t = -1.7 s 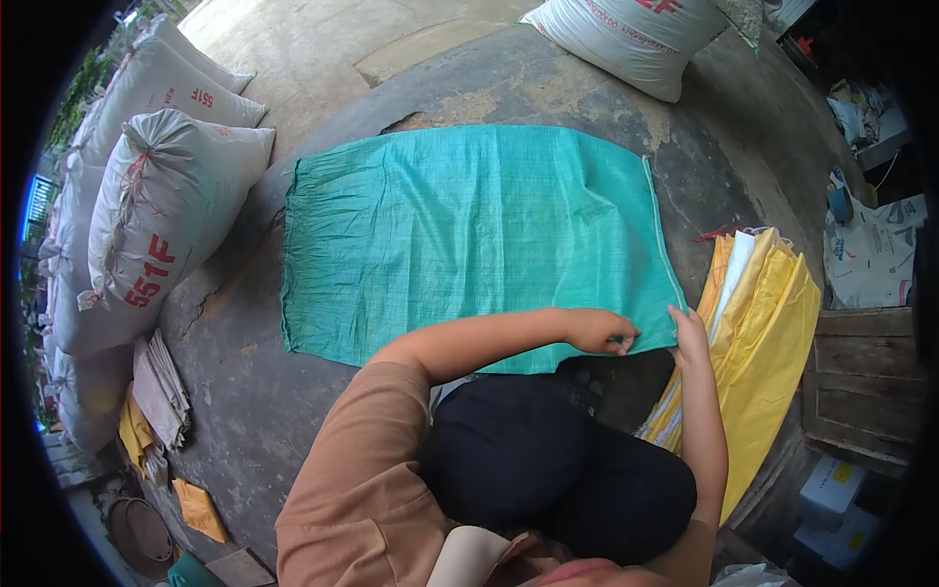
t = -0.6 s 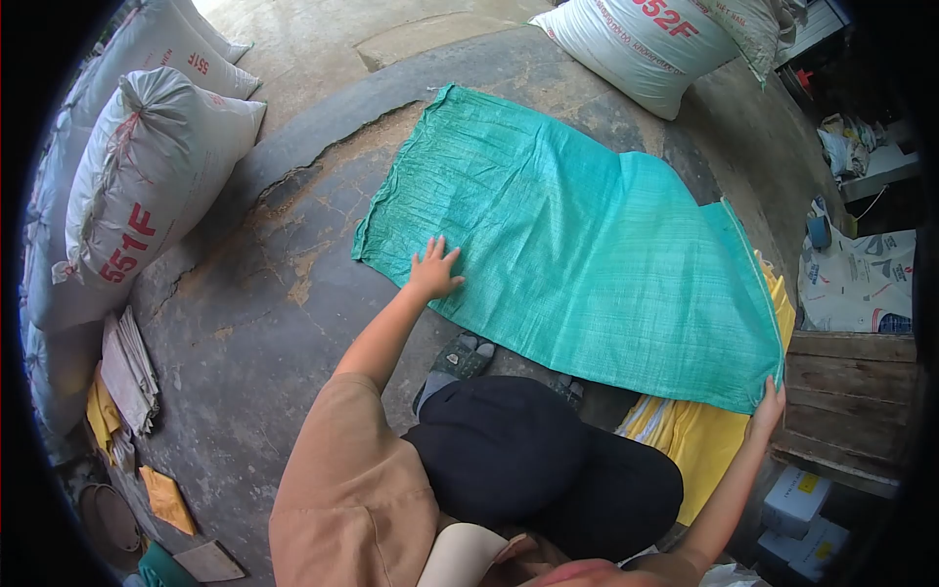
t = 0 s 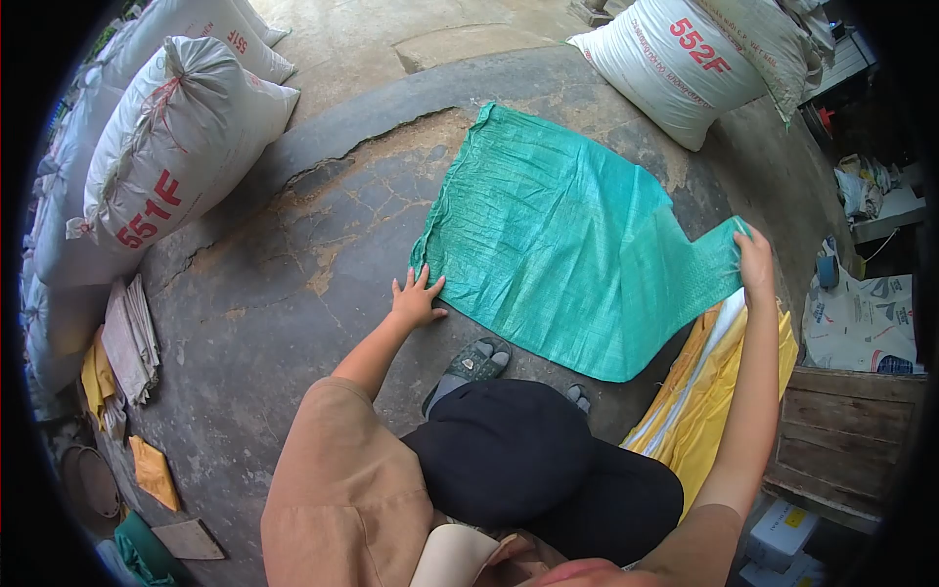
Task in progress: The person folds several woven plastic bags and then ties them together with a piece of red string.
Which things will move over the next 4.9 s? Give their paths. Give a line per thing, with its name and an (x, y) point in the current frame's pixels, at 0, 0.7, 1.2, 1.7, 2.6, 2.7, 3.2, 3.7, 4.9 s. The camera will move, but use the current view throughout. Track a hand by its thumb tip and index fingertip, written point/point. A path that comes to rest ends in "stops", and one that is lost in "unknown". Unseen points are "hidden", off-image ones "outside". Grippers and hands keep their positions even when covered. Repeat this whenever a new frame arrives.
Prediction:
green woven plastic bag: (572, 249) (545, 256) (549, 254) (566, 247) (551, 240) (551, 236) (535, 246) (543, 247) (583, 257)
left hand: (444, 316)/(444, 278) (432, 276)/(430, 284) (473, 256)/(449, 250) (499, 203)/(506, 183) (518, 158)/(517, 145) (512, 151)/(512, 135) (426, 209)/(405, 217) (459, 226)/(446, 230) (532, 291)/(530, 293)
right hand: (736, 234)/(730, 225) (609, 259)/(618, 238) (610, 364)/(622, 346) (616, 365)/(629, 346) (616, 368)/(628, 347) (616, 367)/(629, 346) (608, 365)/(620, 350) (598, 343)/(597, 346) (590, 325)/(573, 303)

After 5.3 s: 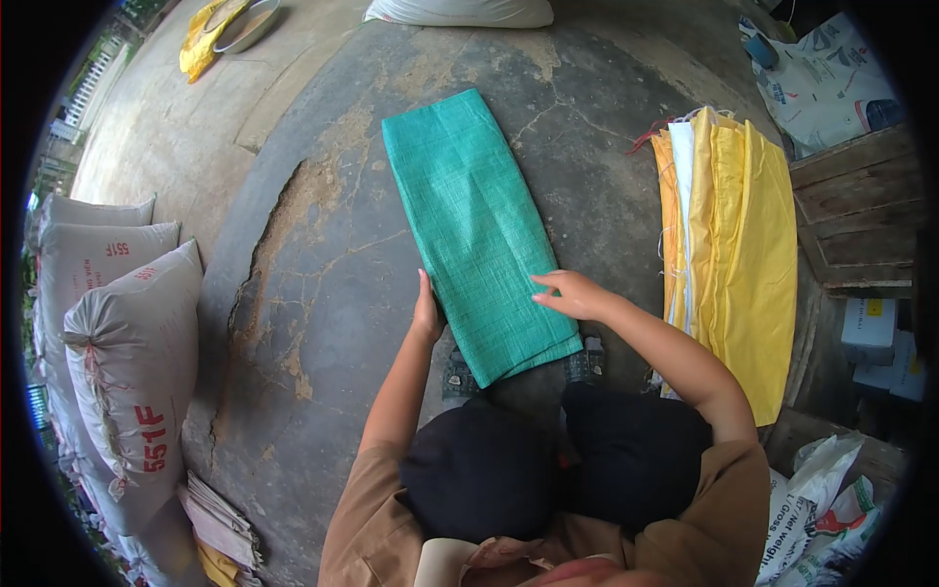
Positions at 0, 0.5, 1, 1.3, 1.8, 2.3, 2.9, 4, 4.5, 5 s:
green woven plastic bag: (481, 235) (486, 237) (623, 211) (800, 269) (762, 273) (756, 260) stops
left hand: (425, 270)/(449, 269) (460, 264)/(472, 266) (577, 118)/(573, 123) (860, 248)/(833, 216) (478, 274)/(460, 266) (399, 457)/(395, 457) (390, 457)/(390, 452) (381, 396)/(380, 393) (413, 336)/(411, 331) (356, 343)/(351, 336)
right hand: (537, 301)/(535, 275) (564, 288)/(570, 282) (709, 191)/(688, 170) (868, 294)/(858, 260) (787, 338)/(810, 321) (719, 314)/(732, 288) (529, 267)/(511, 238) (678, 337)/(682, 312) (688, 451)/(702, 442) (726, 460)/(732, 454)

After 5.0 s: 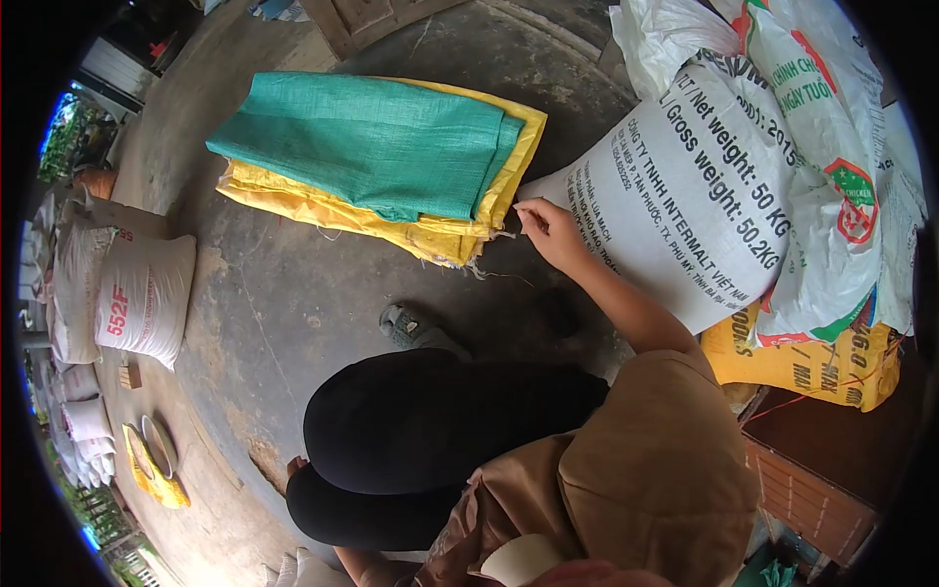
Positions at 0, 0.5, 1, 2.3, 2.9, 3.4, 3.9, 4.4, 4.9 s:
red string: (778, 406) (778, 406) (778, 406) hidden (188, 347) (189, 407) (218, 414) (212, 332) (212, 332)
left hand: (321, 492)/(320, 491) (291, 438)/(292, 439) (252, 359)/(254, 358) (281, 387)/(291, 383) (208, 386)/(177, 376) (206, 478)/(218, 477) (288, 510)/(293, 516) (304, 439)/(296, 438) (247, 302)/(264, 316)
right hand: (520, 225)/(518, 212) (476, 184)/(472, 168) (344, 185)/(342, 165) unknown

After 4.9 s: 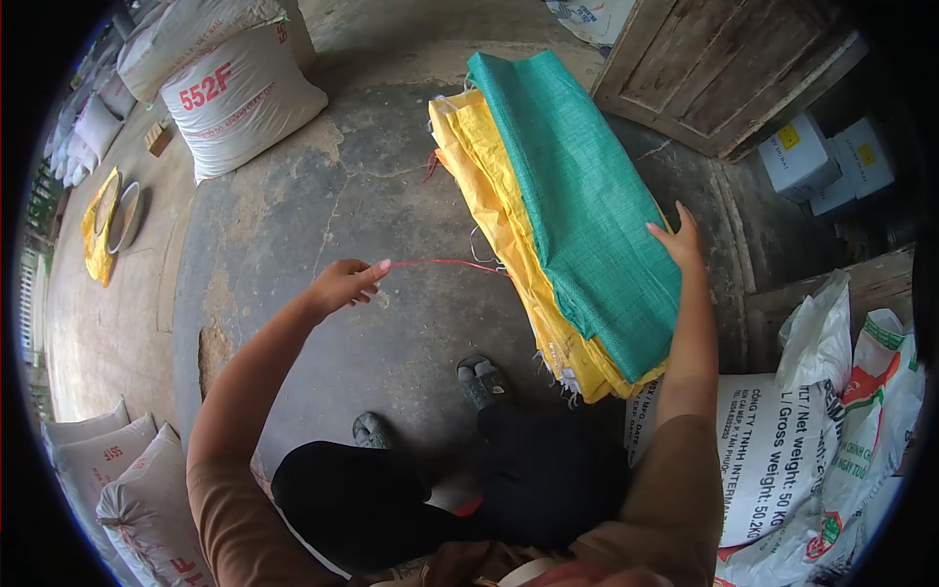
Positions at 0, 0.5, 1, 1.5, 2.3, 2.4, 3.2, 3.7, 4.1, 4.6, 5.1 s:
green woven plastic bag: (580, 205) (565, 204) (582, 214) (590, 218) (601, 212) (600, 214) (654, 212) (625, 208) (633, 212) (653, 217) (630, 209)
stack of folded yellow and white bags: (514, 235) (500, 242) (513, 247) (518, 245) (529, 247) (528, 250) (579, 231) (554, 244) (561, 234) (574, 233) (548, 238)
left hand: (385, 263)/(373, 278) (543, 263)/(522, 268) (533, 263)/(516, 262) (536, 263)/(526, 253) (453, 212)/(431, 225) (461, 233)/(460, 255) (553, 237)/(563, 247) (518, 249)/(526, 257) (529, 226)/(547, 232) (528, 221)/(535, 230) (504, 228)/(530, 234)
right hand: (651, 226)/(680, 201) (619, 246)/(650, 227) (631, 263)/(638, 271) (632, 262)/(633, 277) (634, 265)/(633, 277) (634, 263)/(635, 272) (643, 275)/(632, 284) (639, 273)/(627, 285) (653, 300)/(637, 313) (666, 348)/(646, 357) (630, 272)/(615, 285)

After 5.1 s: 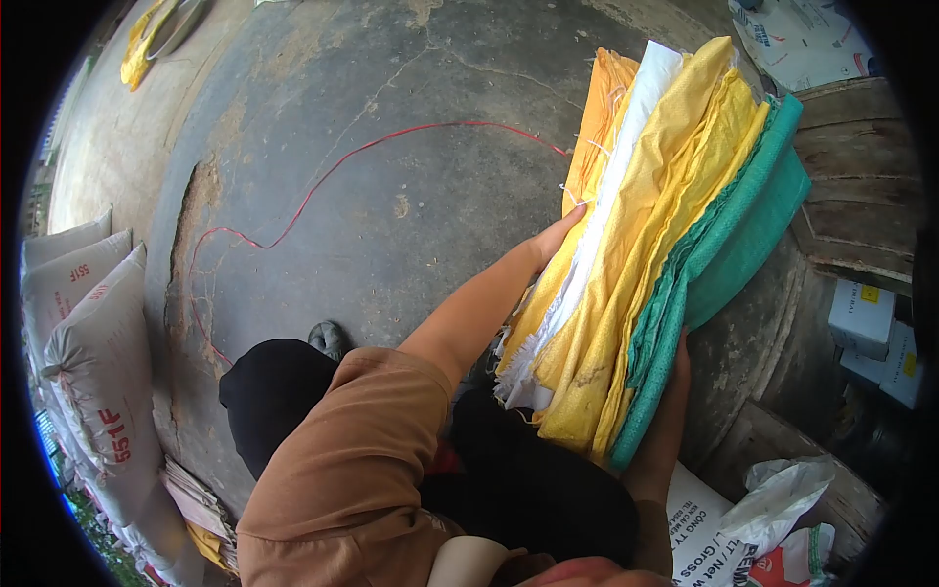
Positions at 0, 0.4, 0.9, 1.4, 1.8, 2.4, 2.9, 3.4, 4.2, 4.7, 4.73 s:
green woven plastic bag: (719, 264) (748, 292) (602, 96) (340, 175) (351, 179) stops
stack of folded yellow and white bags: (624, 242) (661, 250) (384, 179) (250, 233) (243, 228) stops
red string: (320, 182) (320, 182) (320, 182) (320, 182) (320, 182) (222, 237) (220, 246) (210, 246) (189, 241) (252, 185) (256, 179)
left hand: (586, 207)/(608, 228) (631, 215)/(637, 230) (331, 128)/(384, 141) (275, 236)/(305, 236) (241, 240)/(231, 227) (271, 229)/(273, 216) (266, 235)/(265, 227) (252, 238)/(252, 239) (178, 241)/(183, 259) (208, 198)/(218, 218) (215, 190)/(226, 210)
right hand: (678, 325)/(655, 323) (649, 296)/(632, 288) (535, 219)/(532, 194) (416, 238)/(436, 178) (542, 158)/(561, 147) (545, 146)/(565, 138) (554, 148)/(567, 139) (562, 144)/(572, 148) (684, 116)/(660, 103) (225, 164)/(235, 177) (228, 157)/(238, 170)

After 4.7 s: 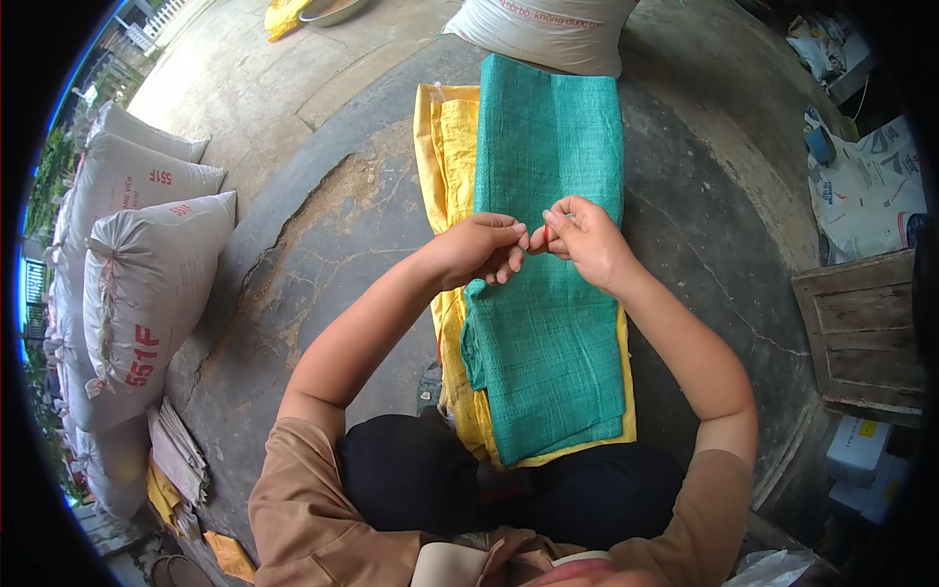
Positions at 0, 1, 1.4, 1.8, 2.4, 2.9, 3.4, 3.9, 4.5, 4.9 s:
red string: (543, 236) (345, 344) (298, 257) (272, 257) (334, 236) (563, 220) (596, 172) (503, 242) (534, 237) (611, 257)
left hand: (521, 228)/(524, 249) (397, 253)/(398, 261) (343, 309)/(332, 310) (347, 296)/(346, 300) (555, 177)/(548, 185) (567, 210)/(545, 200) (557, 199)/(558, 216) (582, 229)/(576, 234) (554, 233)/(565, 238) (559, 236)/(557, 259)
right hand: (550, 212)/(547, 225) (550, 247)/(550, 254) (570, 235)/(559, 244) (549, 225)/(540, 237) (554, 224)/(544, 213) (588, 220)/(571, 240) (726, 152)/(678, 145) (653, 149)/(576, 165) (533, 228)/(527, 206) (576, 281)/(576, 286)

